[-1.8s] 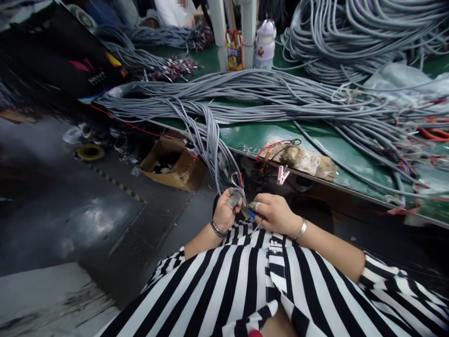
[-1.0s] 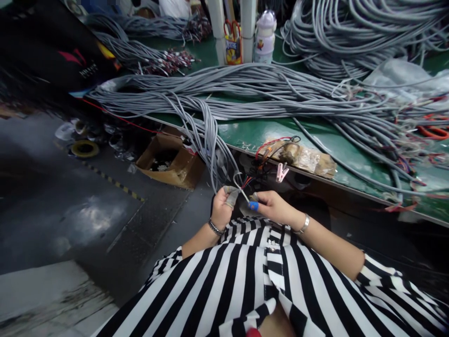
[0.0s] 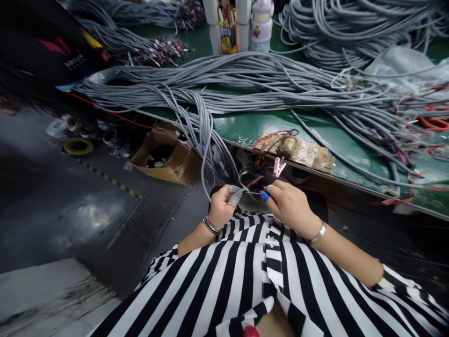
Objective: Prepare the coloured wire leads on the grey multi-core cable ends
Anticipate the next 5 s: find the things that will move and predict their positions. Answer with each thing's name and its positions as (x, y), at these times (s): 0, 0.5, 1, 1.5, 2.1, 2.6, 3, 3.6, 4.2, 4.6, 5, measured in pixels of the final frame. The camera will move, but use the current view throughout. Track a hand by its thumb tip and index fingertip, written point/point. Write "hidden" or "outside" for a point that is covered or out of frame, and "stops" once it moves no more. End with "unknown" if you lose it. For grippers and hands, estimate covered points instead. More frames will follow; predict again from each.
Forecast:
grey multi-core cable with coloured leads: (239, 190) (241, 190) (243, 192) (246, 197) (237, 189) (244, 194) (245, 193) (236, 189) (238, 187) (244, 194) (252, 200)
thin dark metal pick tool: (262, 192) (263, 191) (262, 191) (257, 187) (264, 190) (265, 192) (266, 194) (267, 197) (246, 207) (302, 196) (282, 203)
left hand: (243, 195)/(241, 191) (243, 195)/(243, 192) (244, 197)/(245, 194) (244, 205)/(246, 204) (239, 190)/(237, 192) (247, 199)/(247, 197) (248, 196)/(246, 195) (238, 194)/(237, 191) (240, 188)/(240, 190) (245, 197)/(244, 197) (251, 200)/(254, 203)
right hand: (264, 194)/(269, 199) (264, 193)/(273, 197) (262, 194)/(271, 200) (262, 188)/(270, 197) (263, 194)/(270, 196) (261, 198)/(252, 192) (262, 198)/(253, 194) (261, 200)/(261, 187) (251, 212)/(254, 213) (284, 191)/(278, 187) (263, 204)/(254, 190)

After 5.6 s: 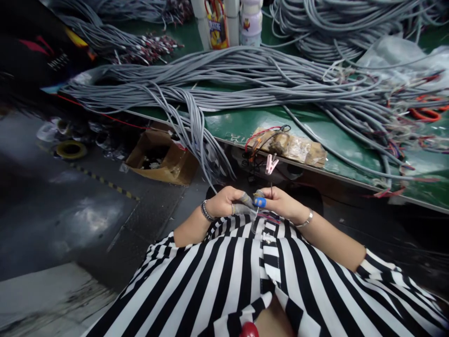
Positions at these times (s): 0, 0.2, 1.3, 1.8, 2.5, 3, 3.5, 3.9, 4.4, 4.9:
grey multi-core cable with coloured leads: (251, 208) (251, 212) (260, 174) (260, 184) (254, 181) (260, 177) (258, 190) (245, 192) (247, 194) (251, 208)
thin dark metal pick tool: (272, 192) (275, 186) hidden hidden hidden hidden hidden hidden (255, 189) (280, 185)
left hand: (251, 214)/(253, 209) (249, 215)/(252, 211) (263, 175)/(259, 174) (260, 186)/(257, 184) (254, 183)/(250, 181) (261, 176)/(257, 176) (258, 192)/(254, 190) (242, 192)/(245, 194) (252, 199)/(248, 197) (247, 209)/(250, 215)
right hand: (255, 203)/(263, 207) (257, 194)/(268, 197) (281, 151)/(274, 169) (287, 157)/(274, 170) (276, 155)/(267, 168) (280, 150)/(267, 163) (288, 155)/(273, 168) (280, 169)/(269, 174) (255, 198)/(253, 185) (261, 188)/(269, 196)

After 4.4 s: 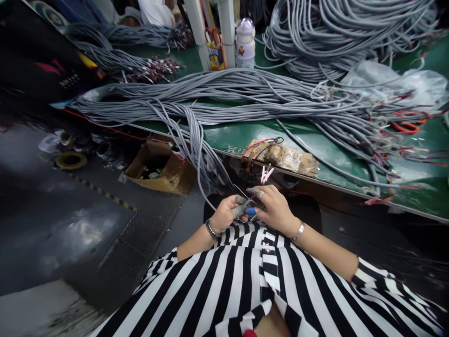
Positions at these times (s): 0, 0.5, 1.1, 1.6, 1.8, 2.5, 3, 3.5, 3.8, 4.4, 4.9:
grey multi-core cable with coloured leads: (244, 203) (248, 217) (248, 181) (254, 184) (254, 186) (256, 189) (246, 213) (252, 188) (255, 186) (256, 191) (227, 199)
thin dark metal pick tool: (251, 198) (274, 194) hidden hidden hidden hidden hidden hidden hidden hidden hidden
left hand: (248, 208)/(245, 206) (244, 218)/(247, 224) (249, 185)/(252, 183) (256, 187)/(256, 188) (257, 189)/(256, 191) (258, 192)/(259, 193) (246, 215)/(248, 213) (253, 193)/(254, 191) (256, 190)/(257, 187) (256, 195)/(258, 194) (225, 201)/(227, 199)
right hand: (251, 207)/(249, 194) (257, 197)/(265, 205) (275, 166)/(267, 181) (274, 161)/(267, 176) (273, 162)/(268, 177) (276, 163)/(268, 178) (278, 166)/(269, 179) (272, 165)/(265, 177) (276, 165)/(267, 179) (280, 163)/(263, 175) (278, 172)/(268, 181)

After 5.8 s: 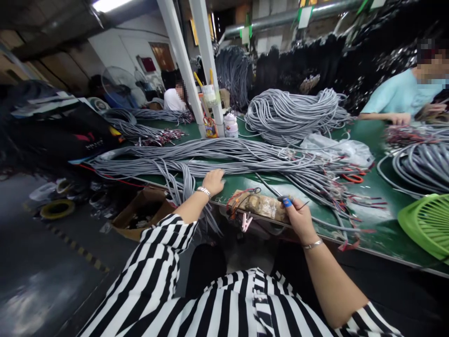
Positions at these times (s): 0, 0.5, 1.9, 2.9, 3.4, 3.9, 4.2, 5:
grey multi-core cable with coloured leads: hidden hidden (210, 267) (222, 254) (226, 256) (225, 249) (223, 250) (232, 265)
thin dark metal pick tool: (295, 208) hidden (280, 239) (245, 245) (253, 245) (262, 245) (267, 246) (253, 248)
left hand: (225, 181)/(225, 175) (231, 180)/(229, 178) (205, 280)/(208, 283) (217, 256)/(215, 260) (228, 261)/(228, 258) (219, 249)/(220, 251) (223, 254)/(221, 255) (230, 266)/(233, 267)
right hand: (285, 201)/(281, 205) (283, 201)/(280, 206) (258, 237)/(258, 238) (230, 249)/(228, 247) (241, 255)/(238, 257) (252, 257)/(247, 258) (254, 250)/(257, 250) (239, 262)/(248, 267)

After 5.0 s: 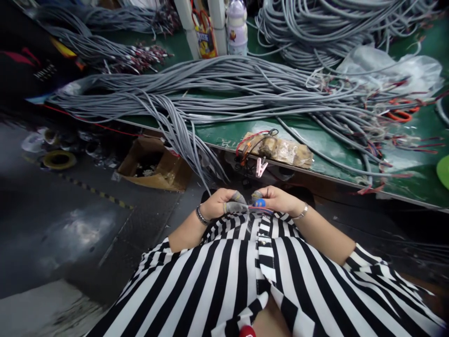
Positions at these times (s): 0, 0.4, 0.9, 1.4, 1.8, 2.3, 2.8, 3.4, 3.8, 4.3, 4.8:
grey multi-core cable with coloured leads: (246, 207) (210, 189) (216, 190) (229, 194) (225, 189) (228, 190) (219, 185) (225, 187) (228, 189) (217, 182) (203, 187)
thin dark metal pick tool: (267, 192) (258, 193) (243, 184) (247, 179) (253, 184) (252, 189) hidden hidden hidden hidden (243, 193)
left hand: (244, 208)/(245, 208) (211, 185)/(216, 196) (217, 190)/(221, 200) (226, 198)/(229, 202) (225, 195)/(226, 196) (228, 193)/(226, 197) (219, 188)/(221, 190) (226, 190)/(224, 193) (229, 192)/(227, 193) (220, 185)/(217, 187) (204, 189)/(205, 199)
right hand: (253, 205)/(260, 208) (252, 198)/(255, 199) (226, 199)/(225, 176) (232, 180)/(237, 189) (247, 189)/(235, 190) (234, 197)/(234, 197) (242, 201)/(242, 204) (237, 213)/(239, 215) (243, 191)/(243, 187) (241, 216)/(244, 220) (239, 198)/(237, 199)

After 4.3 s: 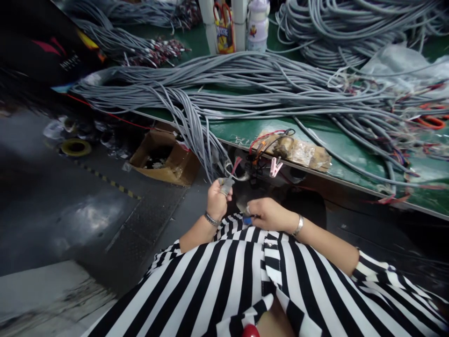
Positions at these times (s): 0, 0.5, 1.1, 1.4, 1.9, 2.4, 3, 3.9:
grey multi-core cable with coloured leads: (229, 179) (215, 183) (228, 187) (235, 187) (234, 191) (242, 199) (238, 187) (233, 190)
thin dark metal pick tool: hidden (256, 192) (253, 222) (250, 240) hidden hidden (267, 186) (248, 190)
left hand: (232, 182)/(229, 184) (216, 185)/(216, 195) (227, 191)/(230, 196) (234, 190)/(234, 188) (232, 188)/(235, 196) (236, 201)/(239, 202) (238, 189)/(238, 187) (231, 185)/(232, 197)
right hand: (251, 215)/(254, 220) (252, 197)/(249, 198) (247, 198)/(240, 199) (241, 222)/(239, 222) (244, 199)/(238, 184) (265, 189)/(262, 191) (271, 189)/(270, 196) (250, 192)/(255, 199)

